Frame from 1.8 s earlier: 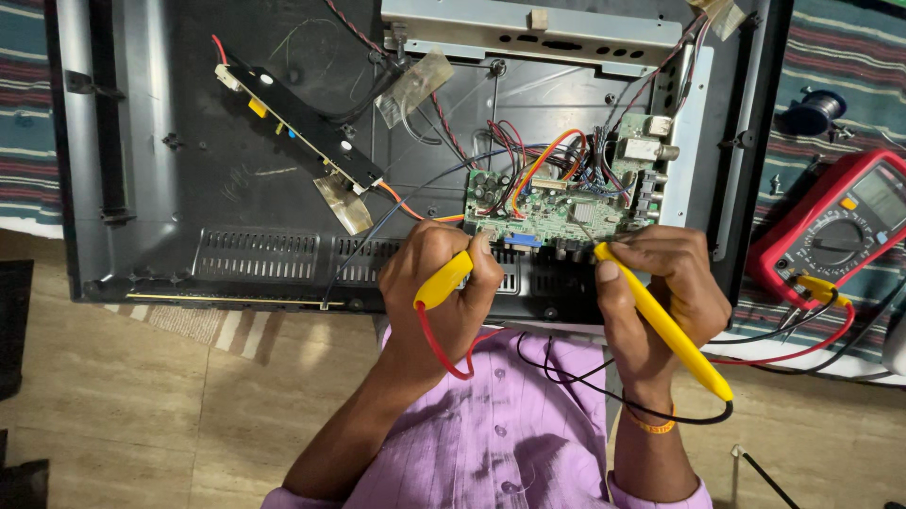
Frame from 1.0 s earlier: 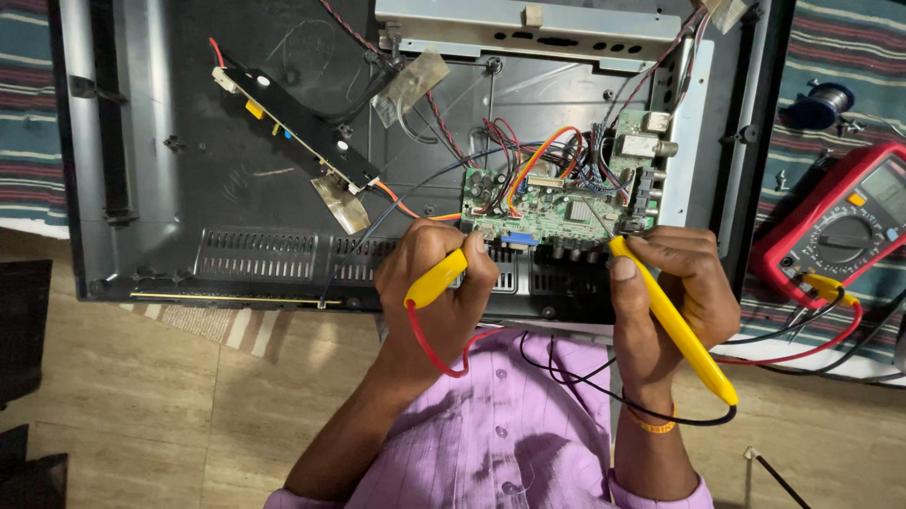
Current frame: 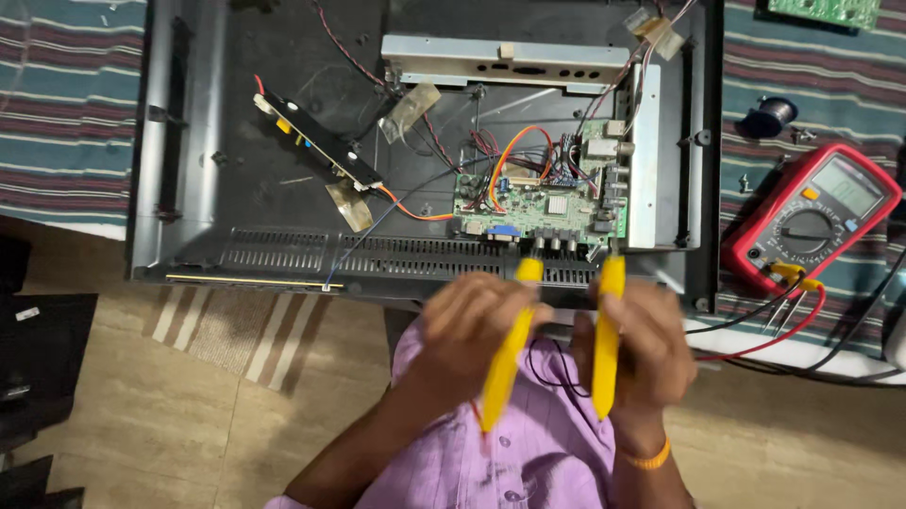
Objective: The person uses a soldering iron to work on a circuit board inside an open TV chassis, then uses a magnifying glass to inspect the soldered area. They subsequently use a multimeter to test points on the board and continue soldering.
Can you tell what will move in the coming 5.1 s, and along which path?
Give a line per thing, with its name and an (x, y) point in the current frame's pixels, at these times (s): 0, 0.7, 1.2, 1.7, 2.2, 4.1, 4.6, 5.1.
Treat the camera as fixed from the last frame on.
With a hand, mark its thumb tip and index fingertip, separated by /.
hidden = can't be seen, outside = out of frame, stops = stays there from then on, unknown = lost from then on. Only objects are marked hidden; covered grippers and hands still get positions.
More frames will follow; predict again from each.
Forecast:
yellow probe with red lead: (510, 346) outside outside outside outside hidden hidden hidden
yellow probe with black lead: (609, 334) outside outside outside outside hidden hidden hidden
metal tweezers: (786, 310) (786, 310) (786, 310) (786, 310) (865, 275) (410, 196) (414, 188) (427, 188)
left hand: (538, 313)/(522, 288) (614, 423)/(635, 389) (560, 408)/(574, 380) (557, 407)/(569, 380) (590, 438)/(594, 414) (451, 224)/(468, 197) (450, 220)/(468, 190) (455, 215)/(469, 197)
right hand: (579, 312)/(611, 302) outside outside (774, 304)/(812, 280) (844, 318)/(854, 313) unknown

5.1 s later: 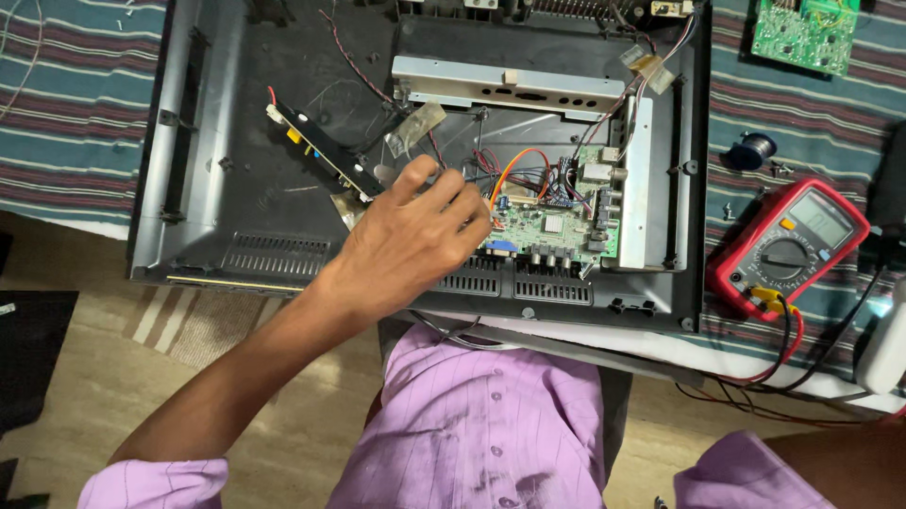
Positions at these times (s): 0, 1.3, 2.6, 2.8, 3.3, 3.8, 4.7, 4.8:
metal tweezers: (432, 202) (409, 204) (409, 203) (409, 203) (409, 208) stops
grey soldering iron: hidden (620, 282) (589, 265) (589, 265) (591, 266) (589, 265) (609, 271) (607, 272)
left hand: (457, 229)/(470, 213) (454, 232)/(467, 211) (451, 237)/(466, 214) (452, 234)/(466, 211) (443, 240)/(466, 212) (433, 230)/(465, 214) (445, 243)/(460, 207) (449, 247)/(464, 218)
right hand: outside/(904, 333) (593, 264)/(603, 243) (577, 265)/(592, 257) (577, 266)/(594, 257) (578, 268)/(593, 257) (577, 267)/(595, 259) (587, 267)/(608, 261) (587, 267)/(607, 261)

